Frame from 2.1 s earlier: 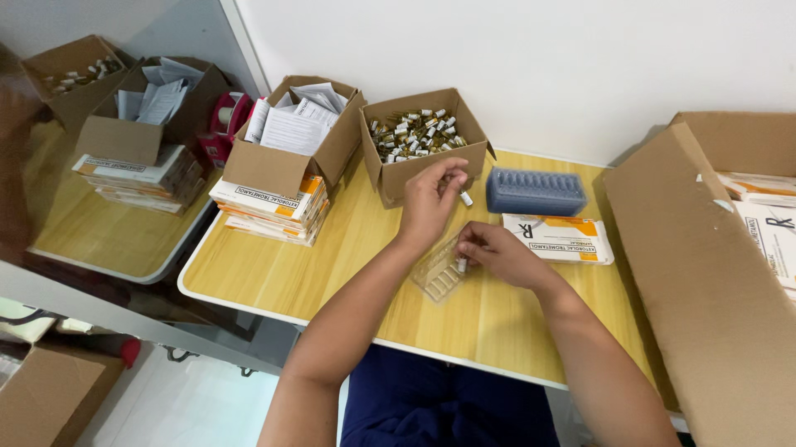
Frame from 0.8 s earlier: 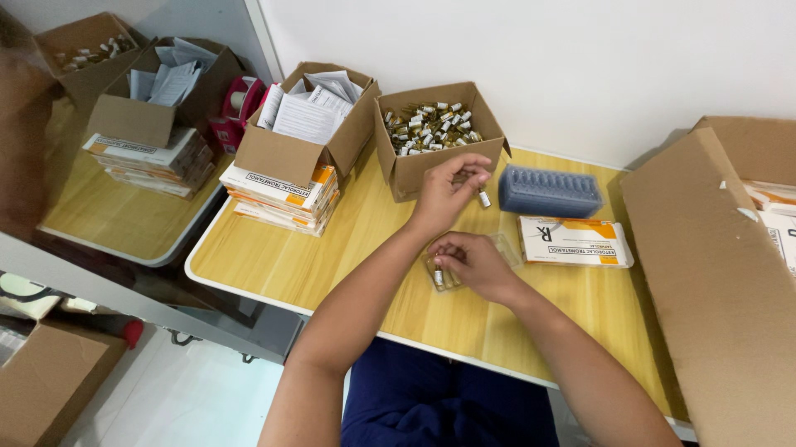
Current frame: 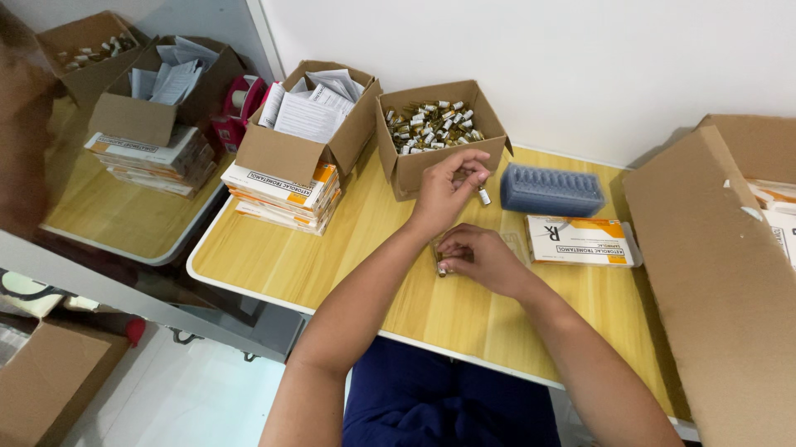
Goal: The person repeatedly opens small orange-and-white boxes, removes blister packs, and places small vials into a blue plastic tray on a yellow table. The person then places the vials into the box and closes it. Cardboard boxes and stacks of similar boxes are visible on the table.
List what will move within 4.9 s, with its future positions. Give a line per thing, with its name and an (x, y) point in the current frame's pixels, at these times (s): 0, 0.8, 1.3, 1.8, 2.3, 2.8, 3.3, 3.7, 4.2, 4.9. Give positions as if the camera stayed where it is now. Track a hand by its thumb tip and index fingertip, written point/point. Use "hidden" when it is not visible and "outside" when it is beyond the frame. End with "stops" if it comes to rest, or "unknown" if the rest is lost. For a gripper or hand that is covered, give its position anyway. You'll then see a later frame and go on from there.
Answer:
amber ampoule with white label: (484, 196) (486, 198) (478, 199) (456, 243) (446, 258) (446, 257) (453, 252) stops
amber ampoule with white label: hidden hidden hidden hidden hidden hidden hidden hidden (499, 179) (464, 243)
left hand: (484, 175)/(486, 156) (488, 178)/(489, 160) (480, 177)/(483, 158) (448, 231)/(451, 224) (443, 230)/(445, 228) (446, 230)/(447, 229) (415, 131)/(416, 128) (417, 125)/(416, 128) (483, 189)/(480, 183) (441, 227)/(443, 230)
right hand: (442, 265)/(440, 252) (439, 269)/(442, 258) (484, 212)/(492, 203) (456, 246)/(458, 242) (449, 254)/(449, 248) (450, 258)/(449, 253) (462, 240)/(462, 233) (460, 243)/(461, 237) (512, 206)/(524, 178) (468, 250)/(467, 245)

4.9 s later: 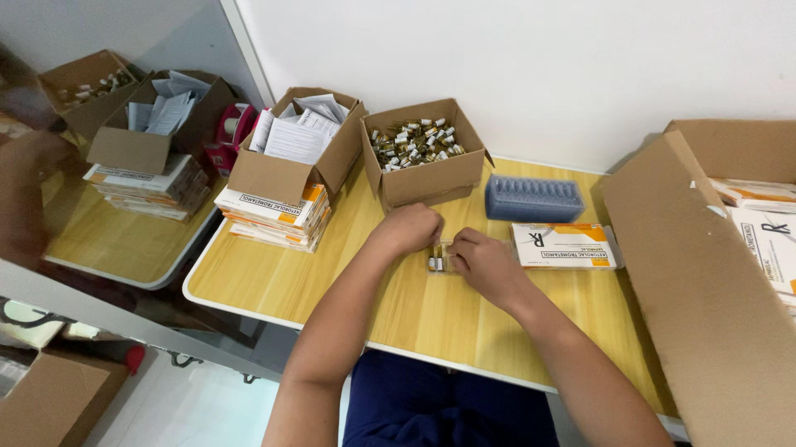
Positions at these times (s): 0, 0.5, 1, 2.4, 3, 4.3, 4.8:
amber ampoule with white label: hidden hidden hidden (500, 207) (474, 238) (452, 248) (458, 249)
left hand: (428, 237)/(430, 240) (433, 238)/(432, 238) (403, 157)/(405, 152) (409, 156)/(412, 154) (392, 152)/(393, 154) (461, 199)/(455, 195) (459, 206)/(452, 203)
right hand: (453, 257)/(452, 253) (453, 272)/(450, 271) (447, 260)/(446, 254) (501, 211)/(505, 206) (475, 243)/(472, 240) (454, 256)/(457, 244) (462, 243)/(463, 243)

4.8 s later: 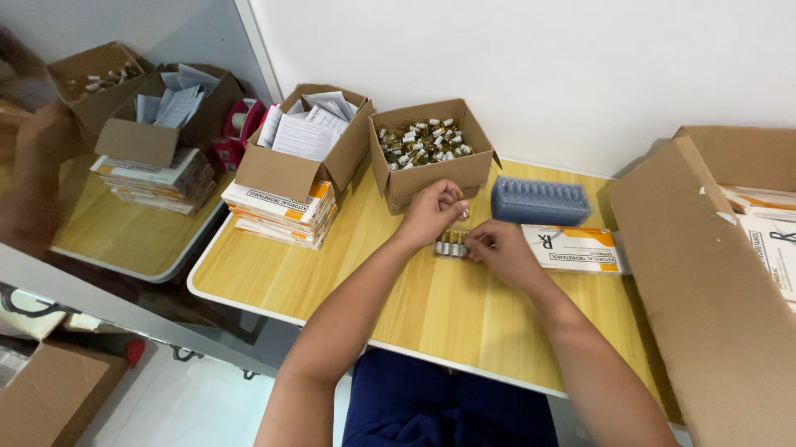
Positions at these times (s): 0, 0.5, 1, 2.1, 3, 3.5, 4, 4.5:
amber ampoule with white label: (463, 211) (479, 228) (468, 240) (475, 245) stops
amber ampoule with white label: hidden hidden hidden hidden (473, 180) (494, 238) (482, 243) (482, 243)
left hand: (465, 204)/(457, 201) (481, 226)/(473, 225) (466, 226)/(462, 221) (399, 129)/(399, 132) (474, 153)/(470, 151) (491, 215)/(492, 215) (469, 225)/(470, 225) (465, 231)/(468, 231)
right hand: (467, 241)/(467, 242) (478, 240)/(482, 223) (470, 243)/(474, 236) (466, 237)/(469, 231) (497, 213)/(506, 187) (499, 226)/(504, 215) (483, 238)/(489, 230) (485, 242)/(478, 227)

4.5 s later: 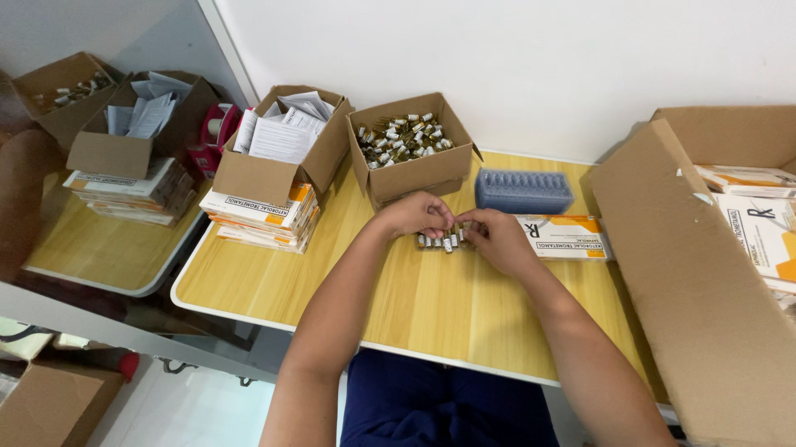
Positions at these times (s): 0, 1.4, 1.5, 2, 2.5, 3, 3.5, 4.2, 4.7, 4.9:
amber ampoule with white label: hidden hidden hidden hidden hidden hidden hidden (481, 224) (479, 240) (480, 237)
left hand: (447, 225)/(450, 225) (466, 219)/(464, 214) (460, 227)/(461, 223) (458, 229)/(461, 224) (395, 121)/(397, 121) (381, 126)/(380, 129) (389, 118)/(391, 120) (464, 238)/(461, 221) stops
right hand: (466, 235)/(459, 221) (472, 232)/(476, 218) (472, 235)/(476, 224) (473, 239)/(473, 235) (464, 220)/(467, 217) (463, 224)/(467, 221) (469, 218)/(474, 207) (491, 220)/(491, 218) (481, 244)/(480, 235) (485, 245)/(485, 241)

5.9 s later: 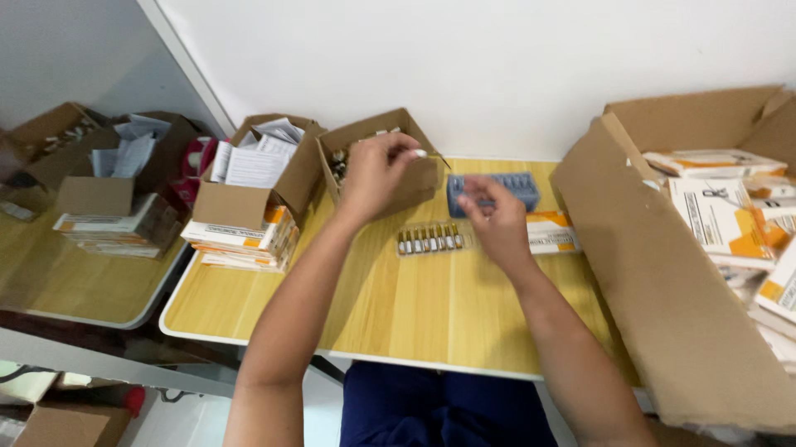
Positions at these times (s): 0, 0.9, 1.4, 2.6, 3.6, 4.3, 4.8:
clear plastic ampoule tray: (437, 238) (440, 252) (436, 251) (435, 252) (431, 260) (414, 250) (414, 250)
amber ampoule with white label: (418, 153) (456, 253) (452, 251) (448, 256) (448, 267) (439, 264) (439, 264)
left hand: (411, 156)/(413, 147) (444, 264)/(450, 242) (440, 263)/(445, 239) (438, 254)/(438, 232) (439, 257)/(436, 235) (253, 170)/(248, 149) (266, 186)/(254, 161)
right hand: (463, 201)/(467, 182) (456, 250)/(458, 243) (452, 242)/(451, 227) (453, 241)/(455, 240) (454, 269)/(454, 264) (444, 237)/(448, 231) (439, 250)/(442, 241)

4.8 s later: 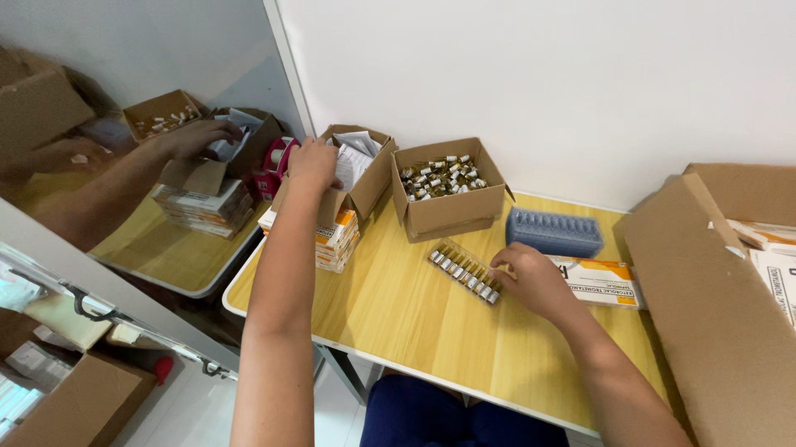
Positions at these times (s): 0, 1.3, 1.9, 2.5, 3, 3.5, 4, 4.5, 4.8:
clear plastic ampoule tray: (468, 272) (470, 270) (487, 274) (478, 296) (481, 298) hidden hidden hidden hidden
folded white paper leaflet: hidden (330, 137) (438, 238) (442, 297) (445, 297) (456, 303) (472, 303) (486, 350) (517, 308)
orange-and-white medicine carton: (593, 282) (593, 282) (593, 282) (593, 282) (593, 282) (593, 282) (593, 282) (580, 297) (474, 299)
left hand: (337, 185)/(331, 161) (306, 129)/(308, 124) (395, 240)/(397, 236) (425, 275)/(434, 271) (442, 274)/(437, 261) (460, 280)/(451, 261) (494, 255)/(497, 236) (535, 317)/(567, 304) (443, 323)/(465, 300)
right hand: (492, 275)/(496, 268) (475, 307)/(479, 270) (510, 300)/(501, 265) (499, 321)/(478, 281) (484, 325)/(469, 272) (458, 341)/(456, 267) (482, 329)/(481, 277) (514, 381)/(479, 326) (532, 343)/(510, 288)

